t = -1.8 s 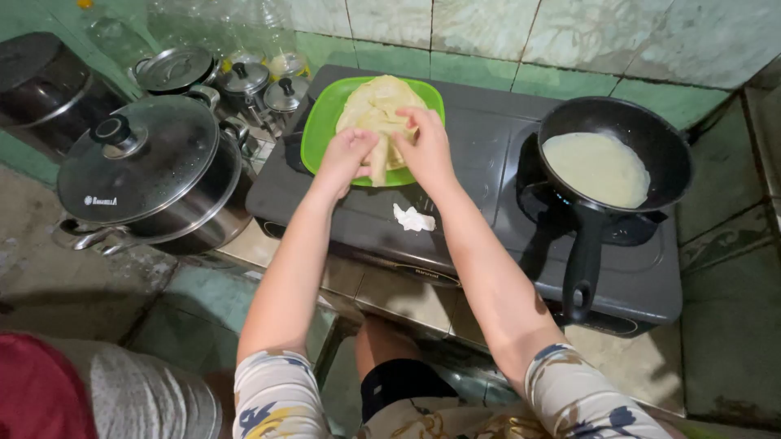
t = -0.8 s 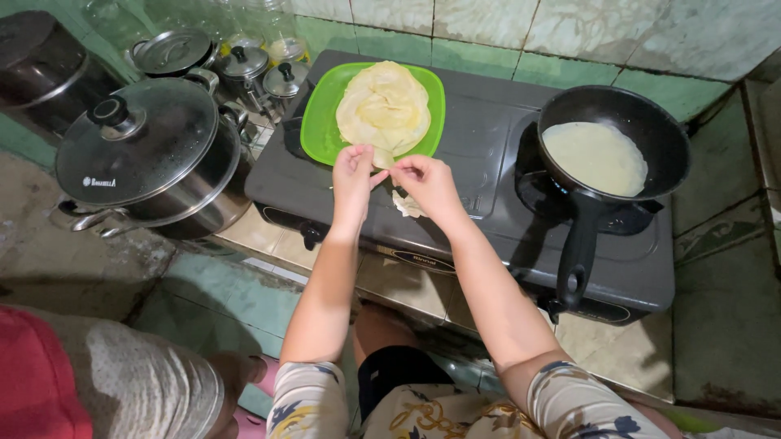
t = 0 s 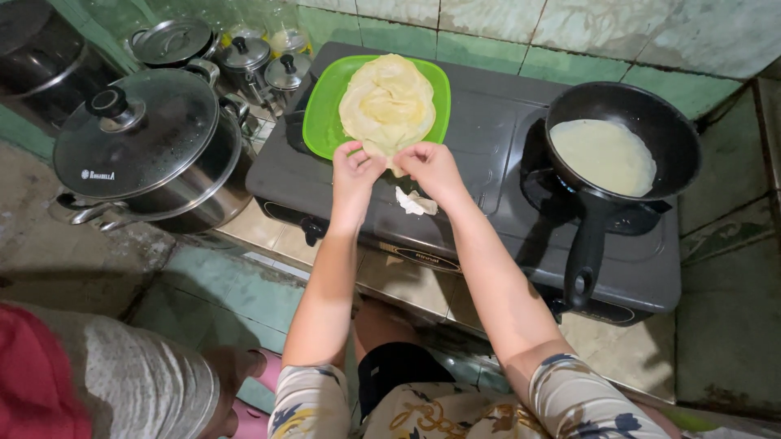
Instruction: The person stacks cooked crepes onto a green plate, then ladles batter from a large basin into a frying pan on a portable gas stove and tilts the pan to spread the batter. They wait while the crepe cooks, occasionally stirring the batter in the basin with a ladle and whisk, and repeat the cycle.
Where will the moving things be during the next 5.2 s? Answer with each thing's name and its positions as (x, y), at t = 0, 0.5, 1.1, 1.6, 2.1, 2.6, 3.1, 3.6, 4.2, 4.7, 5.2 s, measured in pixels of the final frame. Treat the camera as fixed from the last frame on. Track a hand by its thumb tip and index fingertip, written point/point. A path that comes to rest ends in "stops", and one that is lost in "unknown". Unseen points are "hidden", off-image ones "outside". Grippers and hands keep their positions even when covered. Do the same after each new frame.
small torn crepe: (390, 160) (391, 157) (401, 121) (393, 121) (397, 126) (397, 123) (412, 129) (411, 132) (411, 132) (406, 131) (356, 108)
left hand: (381, 160)/(360, 142) (384, 160)/(383, 141) (382, 119)/(407, 105) (381, 121)/(404, 107) (362, 114)/(382, 83) (371, 106)/(362, 104) (399, 122)/(397, 115) (404, 118)/(393, 112) (399, 119)/(395, 112) (378, 114)/(388, 120) (340, 109)/(335, 81)
right hand: (399, 158)/(396, 161) (401, 157)/(398, 150) (406, 130)/(424, 94) (394, 126)/(408, 100) (421, 110)/(416, 109) (421, 108)/(414, 104) (430, 105)/(424, 106) (429, 109)/(423, 103) (427, 111)/(421, 106) (426, 101)/(419, 97) (385, 106)/(382, 94)

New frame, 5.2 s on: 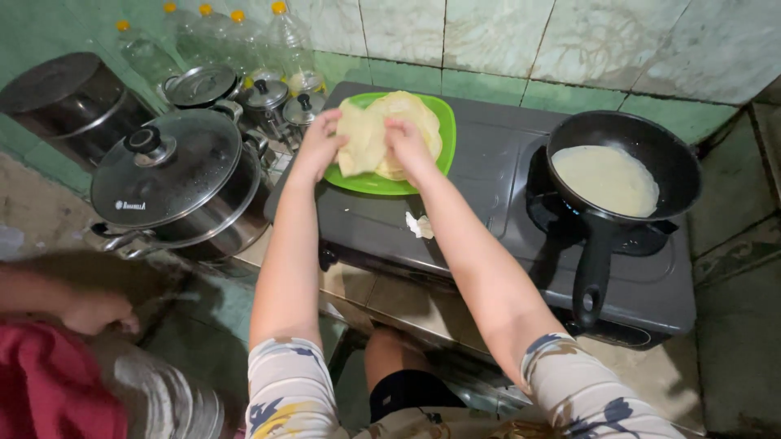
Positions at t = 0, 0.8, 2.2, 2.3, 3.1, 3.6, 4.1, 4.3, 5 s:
black frying pan: (617, 183) (617, 183) (617, 183) (616, 180) (614, 176) (614, 176) (613, 176) (615, 174) (404, 78)
small torn crepe: (361, 138) (351, 156) stops
round thin crepe: (605, 180) (605, 180) (605, 180) (605, 180) (605, 180) (605, 180) (605, 180) (605, 180) (401, 74)
left hand: (346, 139)/(341, 114) (340, 163)/(345, 159) (562, 232)/(598, 261) (580, 228)/(615, 260) (595, 230)/(595, 243) (601, 228)/(589, 245) (598, 228)/(587, 244) (599, 231)/(587, 245) (400, 163)/(390, 178)
right hand: (388, 136)/(385, 124) (393, 204)/(386, 191) (626, 403)/(613, 380) (627, 404)/(613, 381) (631, 408)/(617, 390) (634, 410)/(620, 392) (633, 409)/(618, 390) (630, 409)/(615, 389) (597, 386)/(583, 370)

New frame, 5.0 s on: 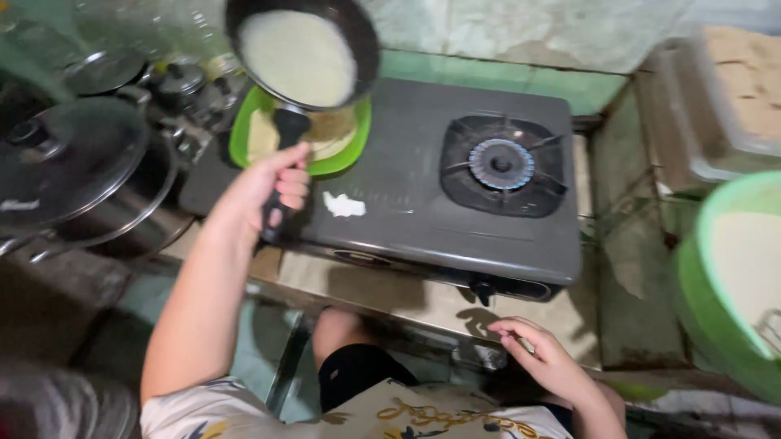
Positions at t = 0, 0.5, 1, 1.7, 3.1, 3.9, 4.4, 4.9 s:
black frying pan: (301, 61) (205, 65) (275, 66) (411, 85) (514, 149) (514, 136) stops
round thin crepe: (298, 57) (302, 89) (305, 113) (309, 111) (309, 111) (299, 114) (309, 106) (311, 104)
left hand: (302, 148)/(294, 163) (238, 165)/(226, 179) (240, 173)/(225, 170) (393, 213)/(381, 218) (503, 201)/(496, 215) (266, 105)/(266, 91) (293, 108)/(292, 108) (290, 105)/(290, 101)
right hand: (503, 341)/(492, 329) (467, 337)/(456, 326) (475, 337)/(463, 327) (489, 346)/(476, 335) (520, 262)/(505, 246) (337, 103)/(326, 94) (334, 92)/(330, 92) (337, 98)/(335, 96)

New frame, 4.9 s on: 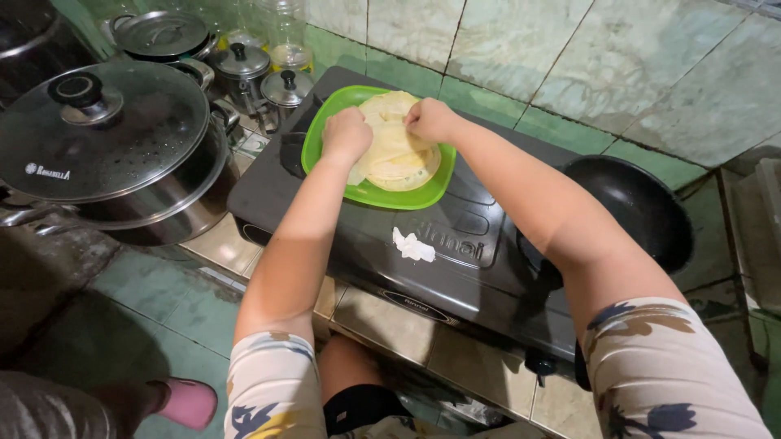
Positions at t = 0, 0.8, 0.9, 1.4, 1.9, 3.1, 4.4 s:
left hand: (363, 127)/(363, 122) (389, 158)/(391, 133) (390, 164)/(391, 137) (387, 156)/(386, 154) (386, 135)/(385, 133) (392, 92)/(386, 92) (361, 126)/(362, 103)
right hand: (410, 128)/(407, 125) (421, 150)/(415, 145) (418, 154)/(418, 153) (417, 153)/(413, 148) (408, 163)/(414, 147) (416, 109)/(410, 78) (415, 110)/(410, 87)

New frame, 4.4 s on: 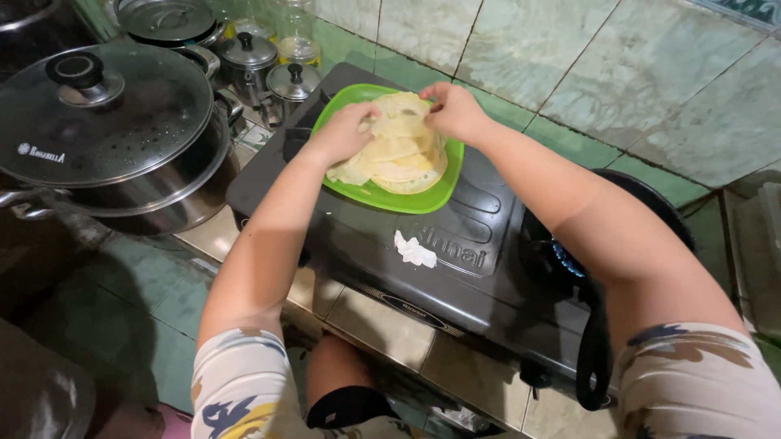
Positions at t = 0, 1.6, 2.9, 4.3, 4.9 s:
black frying pan: (622, 244) (622, 244) (622, 244) (649, 263) outside
round thin crepe: (398, 128) (450, 182) stops
left hand: (371, 134)/(373, 111) (483, 167)/(478, 130) (474, 279)/(490, 283) (564, 299)/(558, 313) (685, 341)/(672, 361)
right hand: (427, 121)/(423, 98) (699, 114)/(734, 74) outside outside outside

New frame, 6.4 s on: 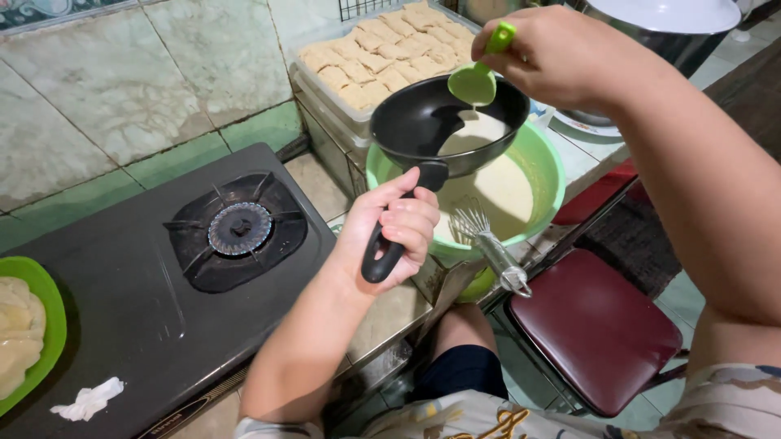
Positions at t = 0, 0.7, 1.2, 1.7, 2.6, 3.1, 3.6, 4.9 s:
black frying pan: (445, 127) (421, 100) (426, 73) (402, 93) (460, 126) (455, 106) (467, 110) (472, 138)
green plastic ladle: (486, 63) (471, 36) (454, 28) (469, 29) (482, 52) (490, 40) (471, 54) (468, 76)
left hand: (411, 171)/(409, 191) (391, 192)/(391, 215) (391, 213)/(390, 237) (375, 208)/(373, 233) (419, 167)/(417, 190) (407, 205)/(406, 229) (416, 225)/(414, 250) (427, 236)/(424, 259)
right hand: (487, 62)/(480, 52) (499, 48)/(480, 33) (489, 32)/(476, 14) (504, 17)/(493, 9) (511, 35)/(492, 23) (511, 30)/(503, 20) (487, 32)/(489, 29) (463, 59)/(482, 56)

